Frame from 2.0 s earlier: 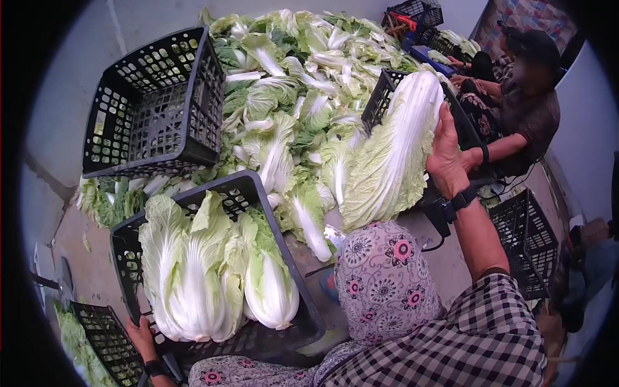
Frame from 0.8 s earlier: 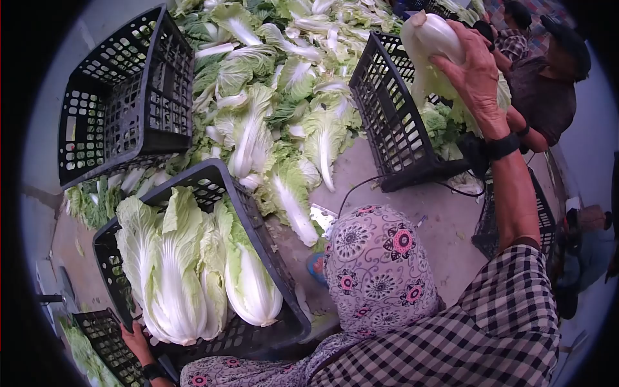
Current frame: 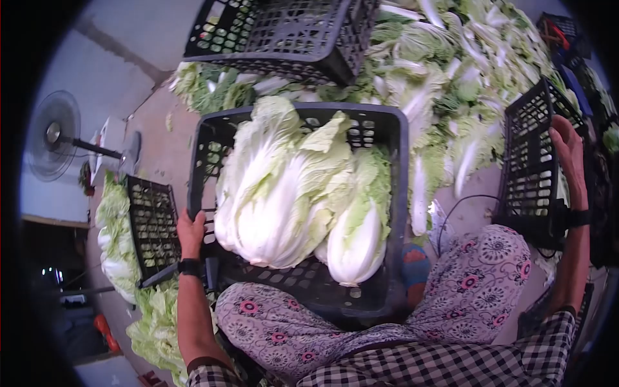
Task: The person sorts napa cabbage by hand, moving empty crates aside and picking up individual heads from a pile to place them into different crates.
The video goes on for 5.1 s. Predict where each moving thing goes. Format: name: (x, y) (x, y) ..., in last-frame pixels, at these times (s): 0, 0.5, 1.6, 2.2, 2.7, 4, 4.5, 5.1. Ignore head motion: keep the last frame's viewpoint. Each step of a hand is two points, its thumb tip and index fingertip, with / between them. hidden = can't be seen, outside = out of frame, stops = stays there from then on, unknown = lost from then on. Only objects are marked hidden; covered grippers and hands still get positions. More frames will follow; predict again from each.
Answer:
napa cabbage head: (282, 192) (278, 198) (244, 168) (240, 197) (305, 117) (580, 166) hidden hidden
napa cabbage head: (230, 208) (230, 208) (230, 208) (230, 208) (230, 208) (230, 208) (230, 208) (251, 202)
left hand: (201, 212)/(197, 212) (201, 212)/(195, 208) (189, 210)/(168, 192) (117, 275)/(146, 189) (174, 216)/(216, 157) (279, 213)/(282, 196) (199, 206)/(200, 192) (232, 224)/(226, 213)
right hand: (552, 131)/(556, 118) (286, 238)/(221, 217) (207, 216)/(145, 135) (207, 385)/(137, 141) (341, 286)/(325, 47) (581, 168)/(598, 157) (556, 172)/(554, 162) (511, 74)/(505, 51)

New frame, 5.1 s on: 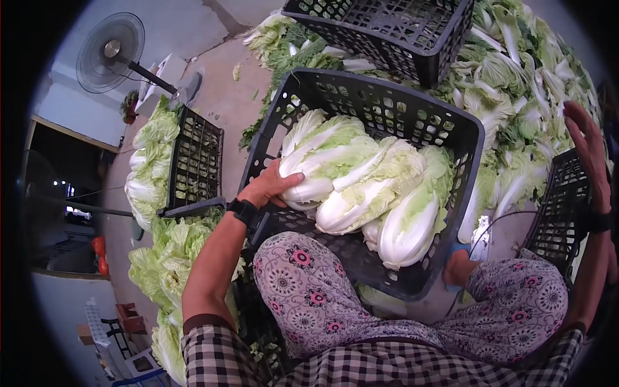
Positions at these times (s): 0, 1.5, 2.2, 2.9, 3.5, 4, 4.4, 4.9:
napa cabbage head: (324, 160) (441, 147) (459, 141) (502, 75) (506, 97) (602, 129) hidden (605, 233)
loose cabbage leaf: hidden hidden (409, 197) (382, 159) (429, 190) (376, 187) (390, 190) (382, 182)
left hand: (302, 173)/(290, 164) (410, 139)/(384, 94) (414, 160)/(407, 140) (381, 132)/(379, 116) (420, 204)/(409, 189) (367, 120)/(374, 121) (388, 135)/(392, 131) (367, 125)/(376, 124)
right hand: (570, 123)/(570, 103) (447, 148)/(456, 68) (472, 128)/(480, 62) (503, 110)/(517, 32) (510, 114)/(518, 58) unknown

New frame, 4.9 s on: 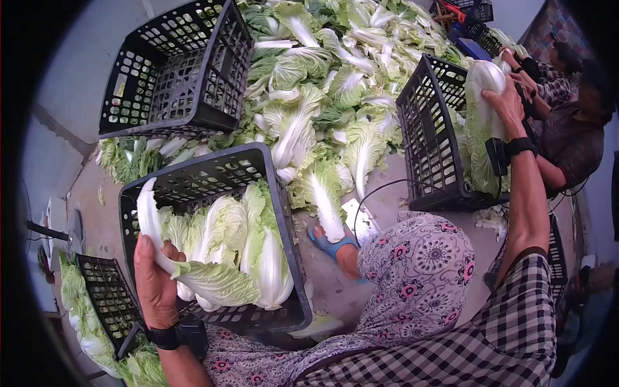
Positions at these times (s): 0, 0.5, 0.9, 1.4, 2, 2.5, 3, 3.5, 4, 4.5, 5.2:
napa cabbage head: (486, 124) (465, 138) hidden hidden hidden hidden hidden hidden hidden hidden hidden
napa cabbage head: (222, 234) (222, 234) (222, 234) (222, 234) (222, 234) (222, 234) (220, 253) (221, 256) (195, 252) (226, 282) (170, 236)
loose cabbage leaf: (184, 266) (188, 241) (185, 236) (299, 64) hidden hidden hidden hidden hidden hidden hidden
left hand: (143, 236)/(156, 225) (151, 239)/(151, 212) (148, 244)/(140, 210) (127, 245)/(137, 220) (172, 287)/(169, 273) (182, 271)/(177, 257) (211, 289)/(187, 269) (218, 288)/(202, 275) (169, 268)/(181, 262) (191, 295)/(204, 264) (133, 255)/(150, 219)
right hand: (485, 93)/(502, 75) (458, 98)/(465, 91) (237, 252)/(212, 198) (308, 48)/(313, 29) (219, 160)/(227, 99) (123, 178)/(142, 86) (187, 254)/(175, 212) (211, 243)/(204, 216) (233, 249)/(201, 206) (254, 290)/(186, 277) (183, 278)/(161, 192)

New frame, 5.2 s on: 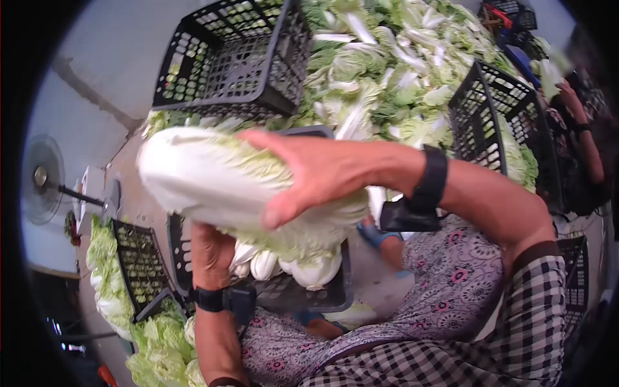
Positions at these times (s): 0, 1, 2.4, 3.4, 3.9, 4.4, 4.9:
napa cabbage head: (251, 189) (544, 124) hidden hidden hidden hidden hidden
napa cabbage head: (317, 261) (317, 261) (314, 229) (294, 229) (249, 221) (227, 201) (196, 222)
left hand: (194, 210)/(213, 182) (242, 199)/(257, 186) (315, 253)/(290, 230) (277, 226)/(289, 225) (201, 214)/(254, 203) (254, 240)/(236, 192) (152, 213)/(198, 167)
right hand: (269, 225)/(240, 150) (557, 120)/(557, 102) (414, 81)/(403, 60) (325, 201)/(298, 163) (309, 236)/(236, 181) (260, 229)/(237, 133) (257, 244)/(241, 142)

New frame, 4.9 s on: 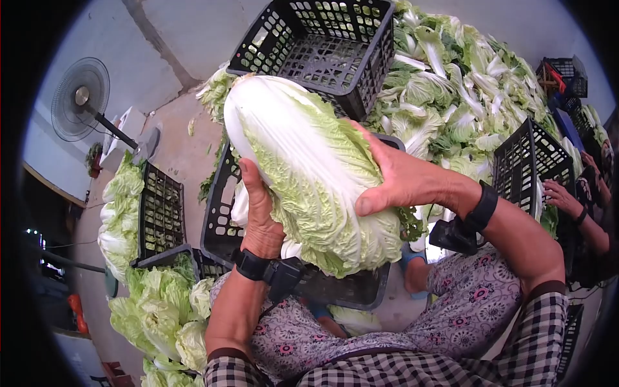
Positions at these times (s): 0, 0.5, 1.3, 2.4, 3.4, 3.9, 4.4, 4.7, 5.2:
napa cabbage head: (314, 174) (325, 171) (327, 170) (555, 116) hidden hidden hidden hidden hidden
napa cabbage head: (241, 203) (241, 203) (241, 203) (241, 203) (241, 203) (241, 203) (256, 191) (264, 187) (277, 161)
left hand: (237, 158)/(286, 134) (258, 153)/(302, 136) (255, 166)/(308, 157) (339, 178)/(351, 175) (285, 158)/(297, 154) (272, 187)/(267, 178) (249, 210)/(237, 207) (258, 217)/(241, 204) (235, 174)/(237, 160)
right hand: (362, 211)/(342, 126) (361, 200)/(329, 150) (355, 192)/(338, 147) (577, 124)/(562, 109) (539, 215)/(542, 200) (395, 114)/(380, 84) (342, 202)/(331, 182) (354, 205)/(344, 187) (342, 173)/(334, 155)

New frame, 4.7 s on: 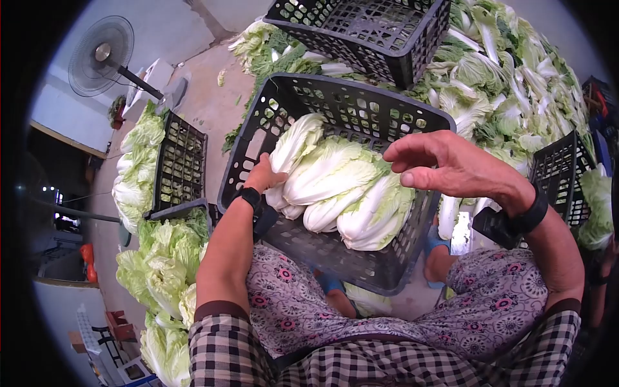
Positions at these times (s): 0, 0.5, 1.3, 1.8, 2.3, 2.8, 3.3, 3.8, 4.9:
napa cabbage head: (296, 144) (323, 107) (429, 115) (490, 71) (547, 21) (533, 80) (601, 212) hidden hidden
left hand: (285, 176)/(268, 159) (266, 126)/(269, 112) (384, 153)/(368, 106) (353, 115)/(343, 75) (296, 91)/(336, 79) (361, 123)/(365, 109) (369, 142)/(373, 129) (341, 132)/(345, 124) (298, 186)/(290, 183)
right hand: (406, 182)/(394, 158) (397, 142)/(388, 119) (388, 155)/(390, 84) (412, 181)/(387, 80) (392, 173)/(351, 102) (549, 76)/(528, 41) (601, 209)/(606, 203) (580, 226)/(584, 223) (410, 160)/(393, 111)

